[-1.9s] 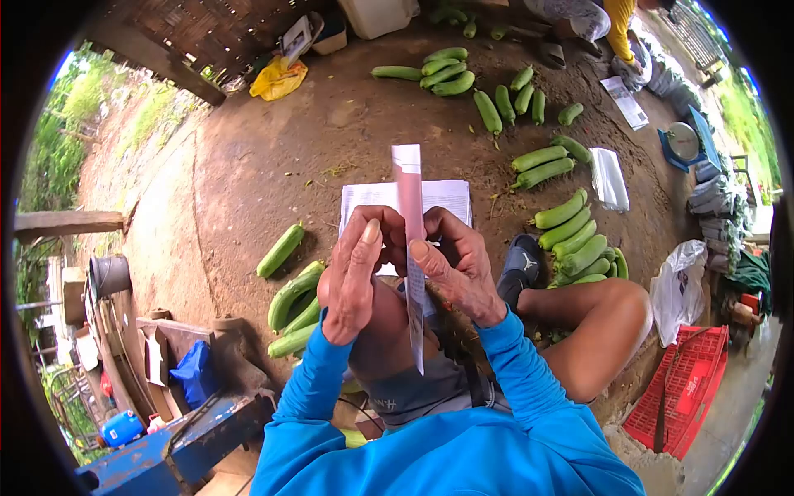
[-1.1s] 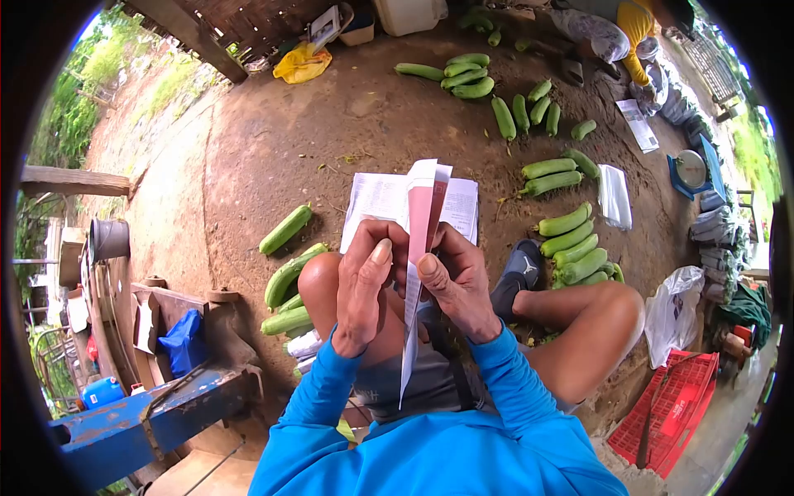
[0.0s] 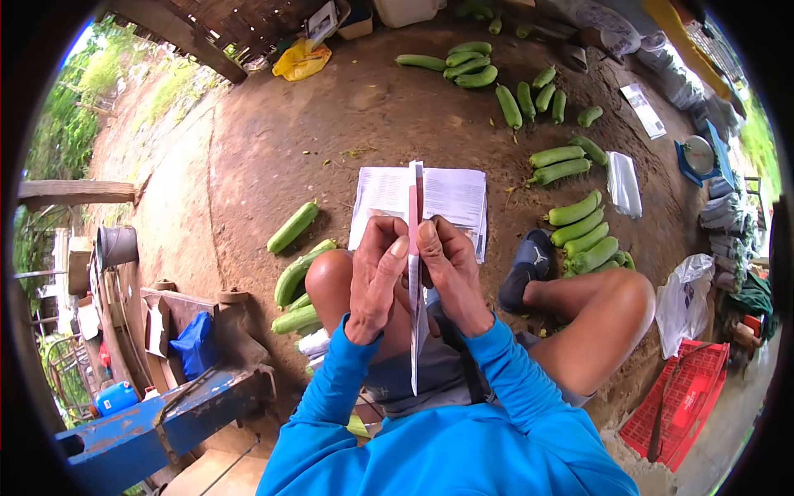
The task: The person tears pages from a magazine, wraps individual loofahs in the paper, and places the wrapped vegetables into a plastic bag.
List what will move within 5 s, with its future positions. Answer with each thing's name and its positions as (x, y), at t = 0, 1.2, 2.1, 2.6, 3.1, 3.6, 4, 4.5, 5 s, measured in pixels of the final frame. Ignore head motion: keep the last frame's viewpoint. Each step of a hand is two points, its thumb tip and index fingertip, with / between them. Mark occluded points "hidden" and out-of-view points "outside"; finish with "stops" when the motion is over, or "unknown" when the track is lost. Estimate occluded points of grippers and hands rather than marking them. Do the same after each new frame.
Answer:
newspaper sheet with smartphone advert: (416, 254) (399, 246) (403, 249) (403, 237) (414, 235) (419, 250) (418, 252) (409, 254) (417, 208)
left hand: (399, 237)/(406, 229) (390, 246)/(401, 243) (399, 239)/(413, 234) (435, 262)/(426, 248) (460, 273)/(442, 254) (448, 290)/(433, 268) (444, 280)/(423, 253) (401, 223)/(399, 225) (273, 174)/(289, 177)
right hand: (422, 224)/(412, 244) (408, 244)/(413, 254) (431, 237)/(426, 211) (444, 270)/(442, 233) (465, 265)/(456, 240) (462, 269)/(449, 256) (449, 244)/(434, 239) (416, 214)/(407, 202) (540, 184)/(530, 173)

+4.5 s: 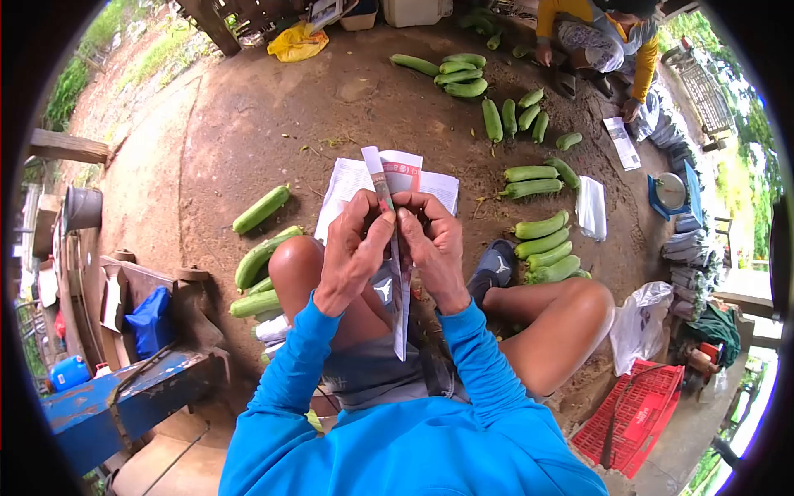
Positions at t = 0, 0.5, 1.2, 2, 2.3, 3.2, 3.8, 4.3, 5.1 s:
newspaper sheet with smartphone advert: (396, 242) (407, 201) (417, 243) (419, 221) (415, 225) (380, 200) (398, 197) (395, 191) (395, 191)
left hand: (386, 213)/(383, 215) (262, 146)/(278, 153) (350, 190)/(348, 194) (359, 195)/(353, 201) (354, 188)/(351, 193) (317, 187)/(314, 183) (342, 177)/(339, 168) (409, 197)/(406, 201) (421, 238)/(420, 231)
right hand: (402, 206)/(395, 193) (519, 196)/(511, 184) (481, 236)/(473, 236) (470, 239)/(464, 244) (471, 237)/(465, 241) (424, 196)/(425, 208) (450, 217)/(454, 225) (440, 190)/(448, 184) (423, 188)/(433, 180)

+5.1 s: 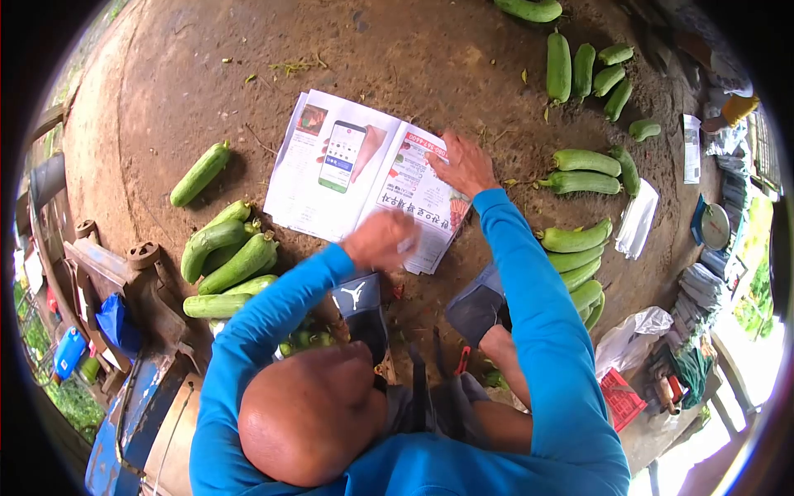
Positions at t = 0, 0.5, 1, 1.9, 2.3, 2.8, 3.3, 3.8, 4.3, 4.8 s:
newspaper sheet with smartphone advert: (376, 180) (366, 190) (370, 192) (365, 187) (361, 192) (362, 190) (363, 191) (374, 182) (417, 169) (420, 165)
stack of newspaper pages: (376, 184) (371, 191) (375, 195) (367, 191) (361, 197) (361, 196) (363, 196) (374, 187) (416, 174) (420, 169)
left hand: (412, 246)/(413, 234) (333, 214)/(331, 206) (372, 140)/(394, 121) (375, 134)/(381, 126) (349, 146)/(362, 119) (365, 137)/(364, 129) (370, 136)/(367, 131) (375, 130)/(376, 120) (322, 100)/(328, 105) (341, 111)/(338, 123)
right hand: (429, 156)/(447, 142) (433, 157)/(438, 149) (430, 178)/(434, 163) (395, 133)/(400, 133) (386, 152)/(395, 137) (385, 138)/(397, 137) (383, 146)/(392, 143) (397, 130)/(405, 131) (439, 113)/(441, 118) (441, 125)/(445, 100)

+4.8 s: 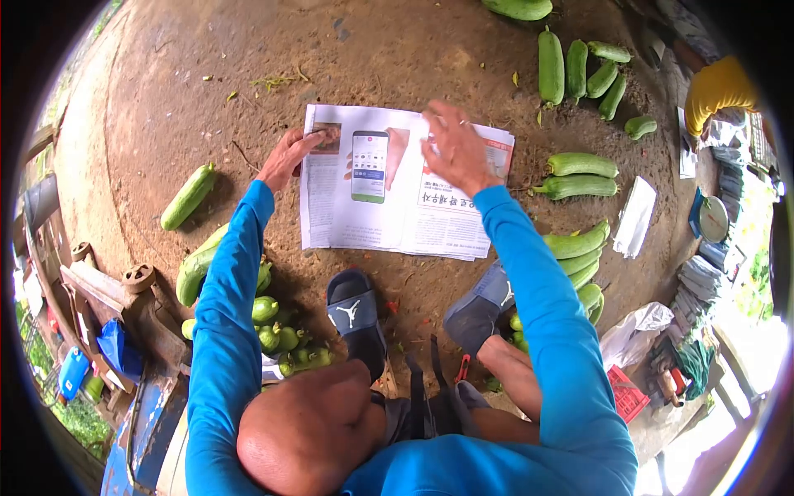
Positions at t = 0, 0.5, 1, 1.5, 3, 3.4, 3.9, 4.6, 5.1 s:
newspaper sheet with smartphone advert: (409, 181) (410, 184) (399, 192) (405, 194) (400, 197) (388, 196) (353, 219) (256, 267) (428, 192)
stack of newspaper pages: (409, 185) (412, 186) (404, 195) (414, 198) (451, 201) (424, 195) (458, 195) stops
left hand: (323, 128)/(322, 140) (319, 142)/(315, 145) (302, 146)/(297, 160) (311, 163)/(312, 172) (369, 219)/(361, 209) (317, 178)/(328, 192) (306, 214)/(312, 216) (225, 317)/(225, 310) (365, 202)/(403, 172)
right hand: (430, 136)/(432, 110) (422, 148)/(428, 116) (408, 150)/(412, 120) (410, 151)/(409, 122) (409, 150)/(404, 123) (410, 152)/(408, 121) (411, 150)/(408, 121) (412, 151)/(412, 121) (553, 184)/(495, 169)

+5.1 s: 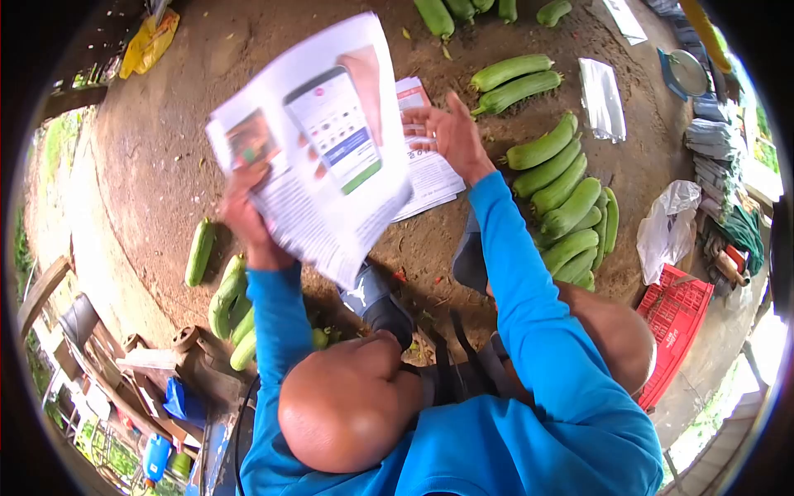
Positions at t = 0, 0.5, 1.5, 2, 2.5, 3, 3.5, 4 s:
newspaper sheet with smartphone advert: (320, 146) (397, 153) stops
stack of newspaper pages: (422, 161) (401, 155) stops
left hand: (261, 170)/(291, 142) (358, 127)/(363, 129) (382, 183)/(361, 172) (269, 185)/(279, 172) (182, 353)/(194, 334) (326, 464)/(318, 455) (321, 464)/(310, 459) (294, 479)/(299, 456)
right hand: (452, 91)/(406, 110) (443, 149)/(444, 150) (439, 158)/(459, 155) (429, 169)/(456, 160) (316, 285)/(324, 267) (311, 308)/(324, 309) (355, 366)/(355, 349) (484, 486)/(481, 459)

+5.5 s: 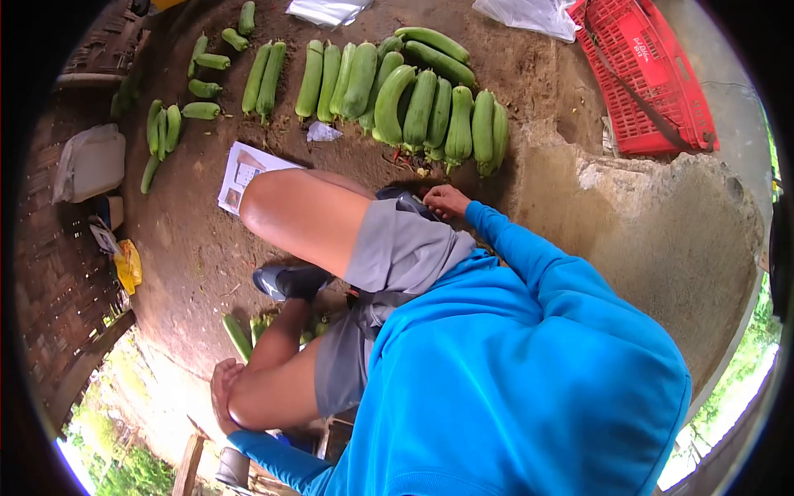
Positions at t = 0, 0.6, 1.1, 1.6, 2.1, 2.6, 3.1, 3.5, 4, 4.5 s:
pair of green loofahs: (320, 81) (320, 81) (320, 81) (320, 81) (323, 67) (317, 62) (312, 64) (285, 67) (165, 151) (259, 448)
left hand: (217, 369)/(231, 361) (214, 368)/(228, 361) (209, 366)/(222, 360) (198, 346)/(212, 346) (197, 334)/(213, 336) (206, 349)/(220, 350) (205, 349)/(219, 349) (201, 359)/(216, 356) (195, 384)/(194, 377) (270, 450)/(264, 426)
right hand: (423, 199)/(424, 203) (431, 214)/(429, 216) (421, 212)/(417, 209) (318, 123)/(293, 113) (338, 124)/(311, 121) (312, 109)/(288, 100) (314, 100)/(297, 88) (280, 87)/(265, 65) (117, 129)/(119, 145) (236, 471)/(245, 456)

